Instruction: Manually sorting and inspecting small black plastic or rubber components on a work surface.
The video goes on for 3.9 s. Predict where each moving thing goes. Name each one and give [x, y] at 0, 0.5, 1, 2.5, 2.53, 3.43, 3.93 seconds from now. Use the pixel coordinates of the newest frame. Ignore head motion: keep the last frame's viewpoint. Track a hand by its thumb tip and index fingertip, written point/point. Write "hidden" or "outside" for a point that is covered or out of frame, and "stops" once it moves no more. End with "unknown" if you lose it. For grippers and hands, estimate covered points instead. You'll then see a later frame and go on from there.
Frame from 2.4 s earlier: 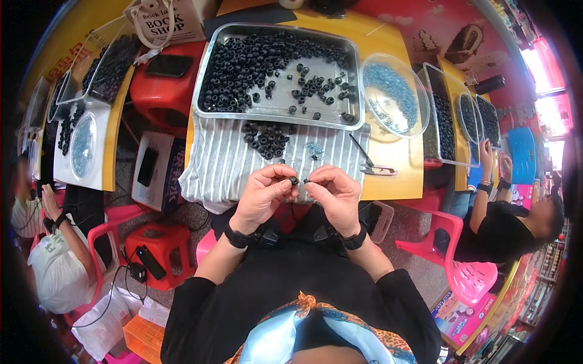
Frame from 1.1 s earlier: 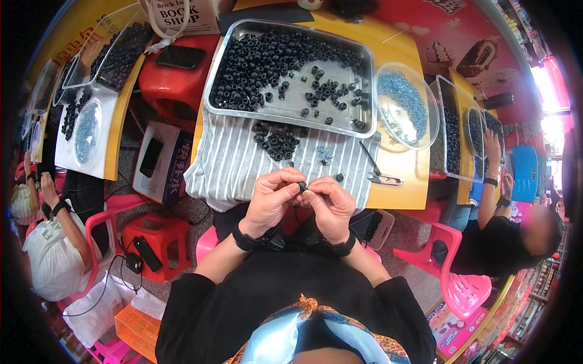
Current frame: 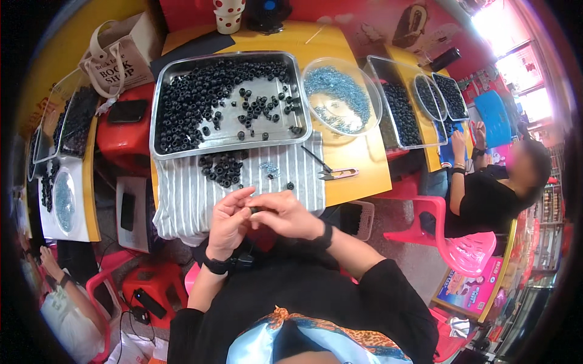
black plastic ring component: [290, 186] [290, 186] [289, 189] [262, 212] [262, 212] [232, 201] [249, 207]
left hand: [249, 210]/[252, 188] [238, 199]/[239, 193] [268, 208]/[269, 204] [257, 218]/[261, 206] [256, 219]/[261, 207] [229, 205]/[233, 193] [244, 210]/[248, 200]
right hand: [257, 215]/[250, 206] [404, 120]/[409, 111] [289, 195]/[290, 187] [269, 207]/[264, 203] [269, 207]/[264, 204] [267, 192]/[258, 182] [261, 209]/[260, 203]

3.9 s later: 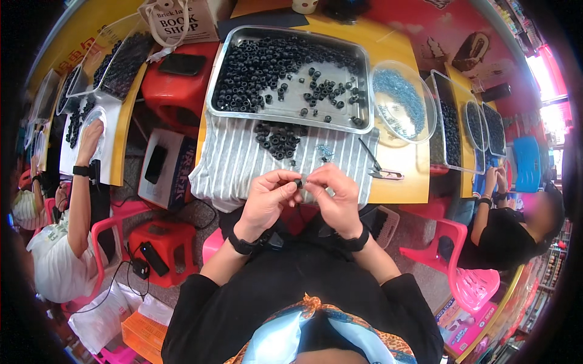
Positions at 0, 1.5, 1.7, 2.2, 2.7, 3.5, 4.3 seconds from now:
black plastic ring component: [299, 183] [304, 188] [304, 188] [303, 194] [296, 203] hidden hidden
left hand: [292, 185]/[298, 177] [296, 189]/[303, 180] [298, 191]/[304, 181] [299, 197]/[304, 176] [291, 203]/[300, 177] [285, 161]/[290, 151] [287, 166]/[296, 157]
right hand: [310, 188]/[311, 182] [312, 193]/[313, 190] [309, 195]/[310, 193] [308, 200]/[306, 192] [297, 209]/[295, 205] [329, 176]/[328, 171] [331, 179]/[333, 174]

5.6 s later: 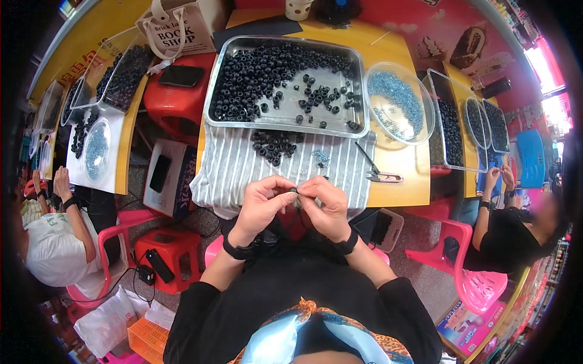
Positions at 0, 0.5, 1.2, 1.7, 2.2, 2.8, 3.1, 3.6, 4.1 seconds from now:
black plastic ring component: [294, 190] [285, 184] [295, 187] [306, 200] [306, 189] [307, 194] [308, 201] [305, 207] hidden
small black insert: hidden [326, 178] [326, 178] [326, 178] [321, 186] [309, 196] hidden hidden hidden
left hand: [292, 194]/[295, 187] [279, 186]/[285, 181] [288, 189]/[295, 181] [300, 200]/[309, 195] [299, 189]/[308, 183] [301, 195]/[308, 187] [303, 201]/[310, 179] [302, 208]/[312, 184] [279, 167]/[276, 157]
right hand: [303, 196]/[302, 193] [343, 180]/[343, 180] [305, 192]/[307, 191] [326, 195]/[327, 194] [322, 191]/[323, 184] [313, 200]/[314, 197] [311, 207]/[308, 194] [307, 213]/[305, 205] [438, 143]/[443, 136]

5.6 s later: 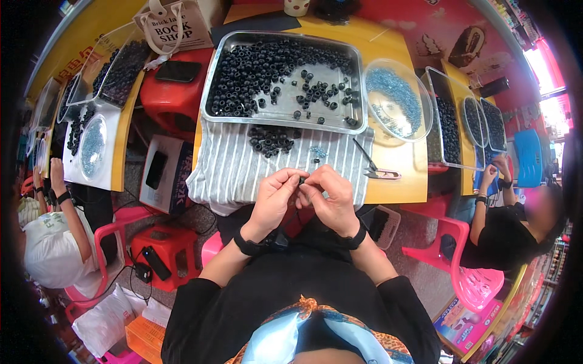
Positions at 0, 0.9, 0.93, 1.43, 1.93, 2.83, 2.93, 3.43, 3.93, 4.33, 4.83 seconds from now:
small black insert: [316, 161] [316, 161] [316, 161] [316, 161] [316, 161] [314, 166] [313, 169] [309, 181] [351, 168] [360, 169] [361, 171]
left hand: [295, 177]/[307, 176] [289, 178]/[300, 173] [289, 178]/[300, 173] [289, 177]/[300, 173] [290, 177]/[300, 172] [289, 176]/[298, 171] [289, 176]/[299, 171] [290, 177]/[299, 171] [288, 178]/[296, 172] stops
right hand: [307, 184]/[311, 184] [328, 173]/[330, 167] [328, 173]/[331, 167] [331, 165]/[330, 159] [330, 157]/[331, 151] [318, 174]/[321, 170] [316, 171]/[318, 166] [314, 185]/[313, 179] [354, 174]/[353, 169] [365, 174]/[364, 171] [365, 177]/[364, 170]

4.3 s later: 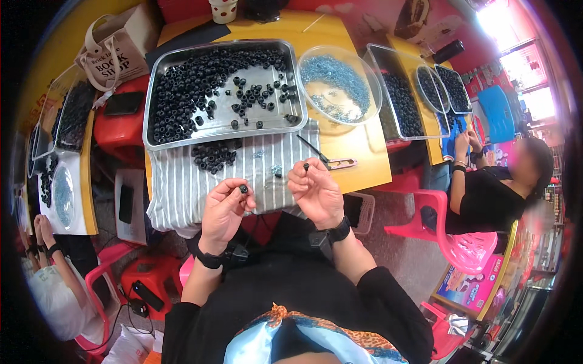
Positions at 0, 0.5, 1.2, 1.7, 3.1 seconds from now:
small black insert: [306, 167] [308, 168] [255, 194] [250, 197] hidden
left hand: [237, 191]/[244, 183] [236, 190]/[243, 182] [241, 194]/[248, 185] [244, 195]/[251, 185] [233, 175]/[233, 162]
right hand: [313, 170]/[312, 167] [314, 173]/[312, 165] [263, 198]/[262, 192] [257, 199]/[256, 197] [330, 155]/[331, 148]

